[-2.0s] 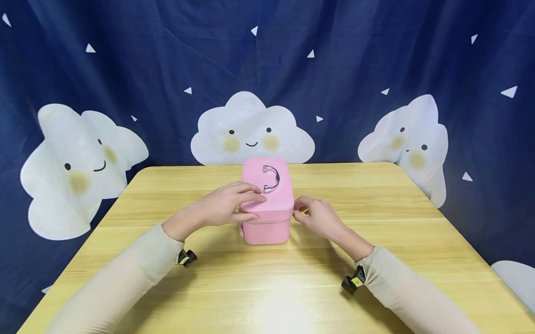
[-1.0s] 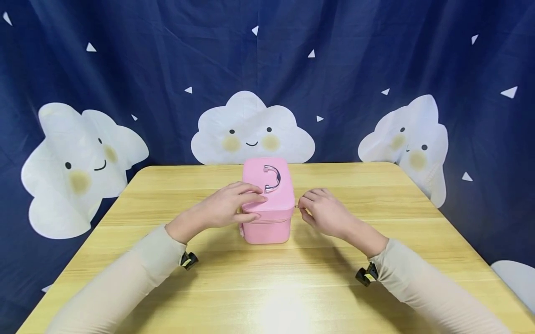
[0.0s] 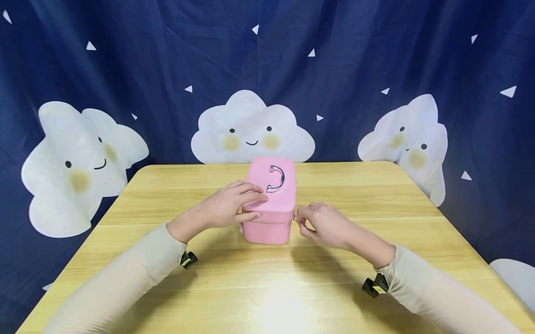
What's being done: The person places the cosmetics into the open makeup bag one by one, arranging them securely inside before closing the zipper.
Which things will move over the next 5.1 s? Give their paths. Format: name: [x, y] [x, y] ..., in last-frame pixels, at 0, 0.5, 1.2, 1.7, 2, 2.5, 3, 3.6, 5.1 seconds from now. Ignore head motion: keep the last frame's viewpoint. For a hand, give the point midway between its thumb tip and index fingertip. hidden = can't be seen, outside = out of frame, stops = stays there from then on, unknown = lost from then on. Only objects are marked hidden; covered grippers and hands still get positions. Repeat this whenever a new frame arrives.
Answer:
pink makeup case with silver handle: [269, 200] [268, 200] [268, 200] [269, 200] [270, 199] [273, 201] [272, 202] [270, 201] [281, 196]
left hand: [261, 209] [256, 209] [258, 210] [264, 208] [253, 207] [257, 210] [259, 212] [276, 210] [302, 195]
right hand: [300, 226] [302, 226] [280, 235] [273, 235] [280, 231] [289, 229] [303, 217] [317, 206] [323, 210]

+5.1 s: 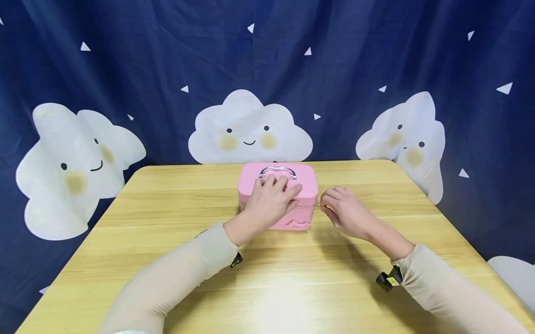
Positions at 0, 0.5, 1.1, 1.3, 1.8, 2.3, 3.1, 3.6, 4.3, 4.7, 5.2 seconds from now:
left hand: [298, 195] [299, 195] [267, 192] [250, 191] [244, 200] [242, 209] [268, 221] [287, 220] [292, 218] [301, 214] [306, 209]
right hand: [320, 210] [308, 214] [300, 214] [299, 214] [304, 208] [312, 202] [315, 193] [314, 188] [313, 194] [314, 201] [317, 214]

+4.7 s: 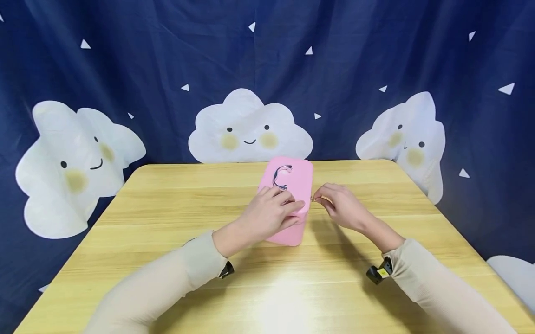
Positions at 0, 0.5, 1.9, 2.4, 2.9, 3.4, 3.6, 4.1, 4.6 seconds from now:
pink makeup case with silver handle: [286, 199] [287, 198] [289, 196] [288, 196] [281, 197] [269, 199] [268, 200] stops
left hand: [301, 214] [307, 208] [281, 195] [265, 186] [261, 201] [268, 207] [269, 206] [245, 193] [244, 200]
right hand: [315, 201] [317, 213] [307, 225] [308, 220] [315, 210] [314, 196] [315, 195] [293, 203] [294, 203]

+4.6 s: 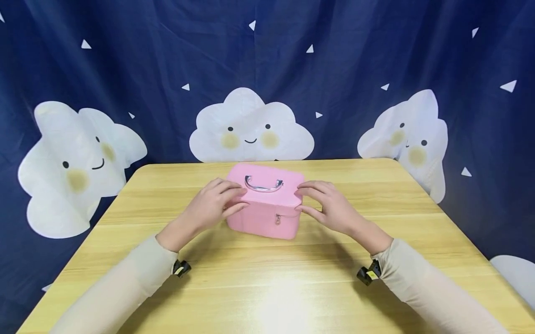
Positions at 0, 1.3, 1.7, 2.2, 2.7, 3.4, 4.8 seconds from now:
left hand: [245, 200] [255, 204] [255, 203] [255, 202] [256, 201] [257, 201] [234, 203]
right hand: [295, 203] [299, 189] [304, 187] [309, 194] [311, 209] [293, 221] [293, 198]

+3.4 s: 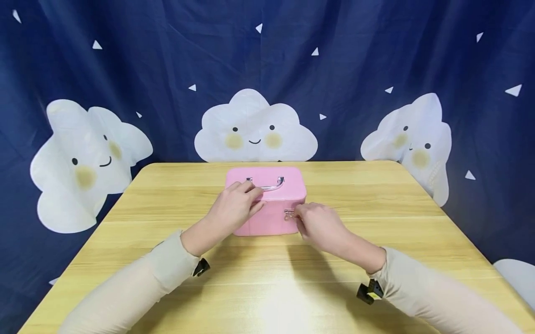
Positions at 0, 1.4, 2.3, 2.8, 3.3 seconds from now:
pink makeup case with silver handle: [266, 200] [265, 200] [266, 201] [275, 206] [278, 210]
left hand: [261, 200] [238, 201] [241, 211] [263, 228] [283, 232]
right hand: [296, 221] [297, 197] [298, 174] [296, 183] [296, 228]

